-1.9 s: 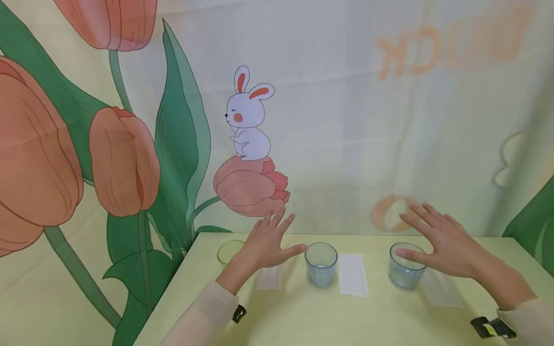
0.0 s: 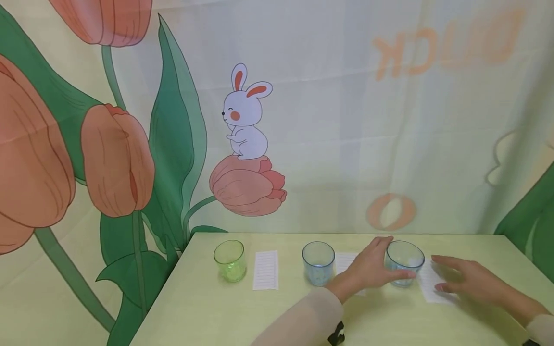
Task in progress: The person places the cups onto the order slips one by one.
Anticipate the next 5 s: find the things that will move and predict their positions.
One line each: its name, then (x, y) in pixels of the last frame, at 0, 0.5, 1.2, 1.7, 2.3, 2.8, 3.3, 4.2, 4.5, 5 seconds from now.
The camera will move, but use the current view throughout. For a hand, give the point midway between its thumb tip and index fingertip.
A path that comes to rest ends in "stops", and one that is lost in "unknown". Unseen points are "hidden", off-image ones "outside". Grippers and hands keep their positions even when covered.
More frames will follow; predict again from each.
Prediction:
wide blue transparent cup: (404, 263) (404, 264) (405, 264) (404, 263) (413, 259) (432, 260) (435, 264) (440, 265) stops
left hand: (393, 247) (393, 248) (394, 248) (394, 248) (402, 244) (418, 246) (421, 248) (426, 251) stops

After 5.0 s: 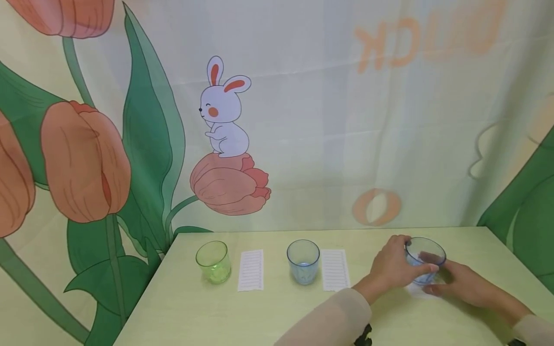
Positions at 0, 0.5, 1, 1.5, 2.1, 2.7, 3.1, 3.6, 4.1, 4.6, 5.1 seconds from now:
left hand: (411, 246) (408, 250) (389, 256) (350, 243) (311, 232) (302, 245) stops
right hand: (411, 261) (411, 261) (417, 260) (432, 234) (392, 229) (358, 255) (356, 262) (344, 260) (337, 258) stops

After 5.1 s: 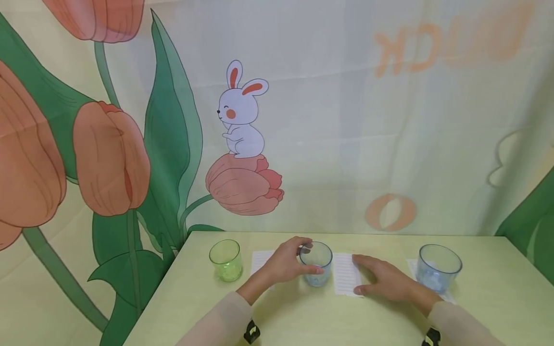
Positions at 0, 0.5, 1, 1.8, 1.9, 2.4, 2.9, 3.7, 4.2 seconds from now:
small blue transparent cup: (316, 263) (340, 255) (349, 260) stops
left hand: (315, 248) (337, 241) (345, 245) (346, 247) (346, 246) (345, 246) (345, 245) (340, 246) (309, 231)
right hand: (348, 263) (347, 263) (347, 265) (347, 265) (347, 265) (348, 265) (347, 264) (353, 257) (353, 237)

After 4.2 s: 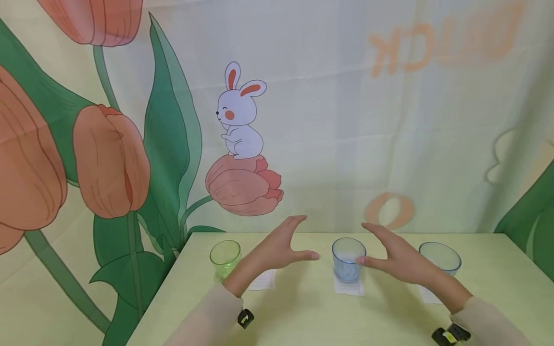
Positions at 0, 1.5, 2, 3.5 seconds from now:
green transparent cup: (226, 259) (226, 259) (227, 261) (260, 257)
left hand: (309, 231) (232, 242) (228, 246) (262, 242)
right hand: (353, 236) (276, 256) (273, 262) (273, 264)

